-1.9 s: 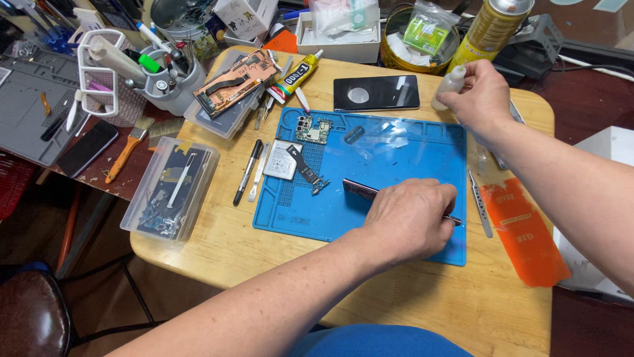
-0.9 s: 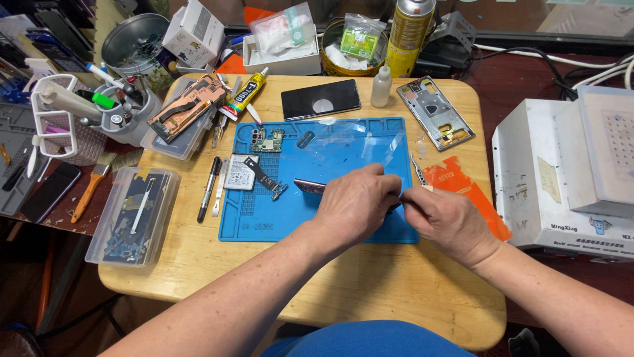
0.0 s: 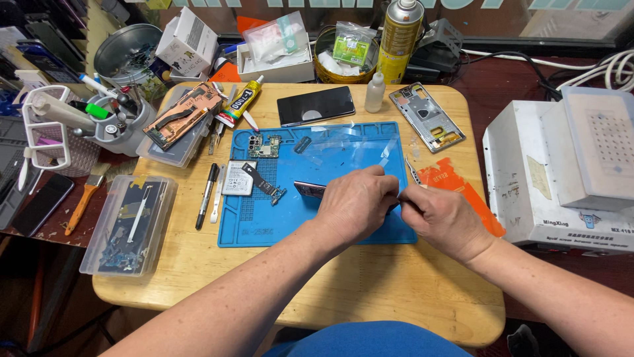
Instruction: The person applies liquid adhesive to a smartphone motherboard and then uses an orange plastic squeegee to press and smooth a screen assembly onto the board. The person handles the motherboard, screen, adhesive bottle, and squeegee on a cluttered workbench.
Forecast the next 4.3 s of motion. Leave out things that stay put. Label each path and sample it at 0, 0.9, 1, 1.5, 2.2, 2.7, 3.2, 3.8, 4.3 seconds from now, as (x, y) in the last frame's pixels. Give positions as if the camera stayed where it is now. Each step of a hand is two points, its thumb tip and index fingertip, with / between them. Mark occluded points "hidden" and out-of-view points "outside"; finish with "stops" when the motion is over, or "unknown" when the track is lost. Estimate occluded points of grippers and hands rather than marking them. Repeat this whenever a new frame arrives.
right hand: (404, 205)/(405, 204) (411, 202)/(404, 187) (409, 199)/(403, 188) (403, 201)/(405, 199) (401, 199)/(406, 198) (402, 197)/(409, 196) (401, 199)/(408, 196) (398, 197)/(408, 198) (399, 196)/(399, 199)

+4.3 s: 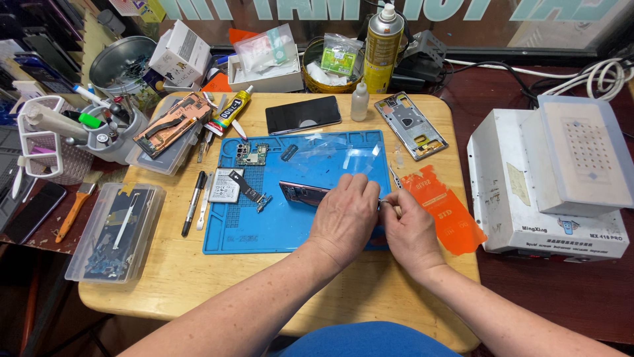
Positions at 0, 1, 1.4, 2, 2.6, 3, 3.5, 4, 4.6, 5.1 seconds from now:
thin orange plastic sheet: (444, 209) (444, 209) (444, 209) (448, 225) (416, 215) (410, 212) (400, 207) (390, 204) (391, 206) (395, 205)
left hand: (368, 209)/(368, 201) (376, 214)/(367, 202) stops
right hand: (382, 202)/(382, 205) (390, 185)/(390, 190) (431, 150)/(436, 128) (429, 198)/(418, 190) (414, 201)/(403, 194) (406, 201)/(396, 197) (390, 201)/(387, 200) (385, 207)/(386, 201) (385, 212)/(388, 211) (387, 210)/(386, 209)

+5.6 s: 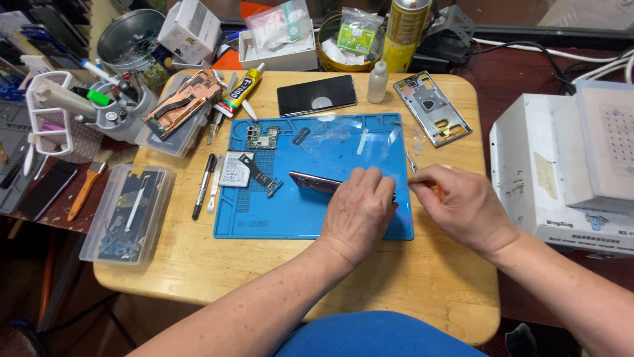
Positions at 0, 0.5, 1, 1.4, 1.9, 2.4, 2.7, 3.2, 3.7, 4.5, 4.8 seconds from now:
thin orange plastic sheet: (436, 189) (419, 199) (408, 207) (406, 205) (407, 208) (411, 207) (467, 163) (448, 164) (431, 169) (408, 188) (408, 188)
left hand: (389, 209)/(385, 196) (388, 209)/(381, 195) (383, 213)/(378, 205) (381, 206)/(378, 202) (378, 208)/(377, 204) (379, 209)/(377, 202) (379, 210)/(376, 202) (382, 208)/(378, 193) (379, 205)/(376, 195) (375, 201)/(371, 199) (372, 204)/(370, 202)
right hand: (413, 187)/(411, 180) (399, 200)/(397, 194) (392, 209)/(396, 205) (392, 203)/(397, 200) (389, 208)/(395, 203) (393, 205)/(394, 201) (444, 144)/(439, 138) (450, 109)/(448, 123) (435, 163)/(478, 116) (384, 193)/(374, 198) (386, 190)/(377, 196)

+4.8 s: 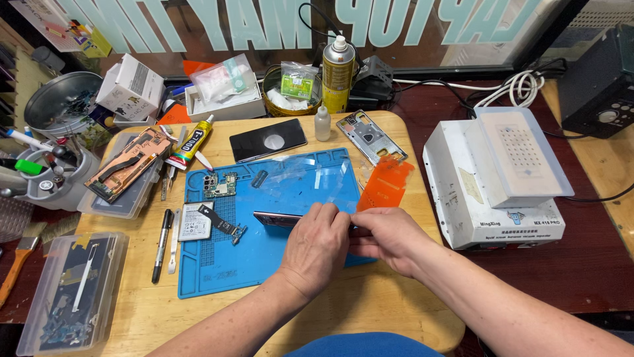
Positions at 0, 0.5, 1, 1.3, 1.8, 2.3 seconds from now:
black smartphone with pinkish metal frame: (293, 221) (336, 197) (332, 204) (331, 205) (329, 209) (314, 211)
left hand: (342, 232)/(340, 231) (329, 180)/(324, 152) (316, 167)/(323, 178) (315, 169)/(324, 175) (310, 172)/(320, 177) (312, 166)/(290, 173)
right hand: (353, 216)/(346, 223) (364, 201)/(357, 183) (366, 170)/(363, 146) (364, 168)/(364, 143) (353, 174)/(354, 145) (319, 186)/(316, 160)

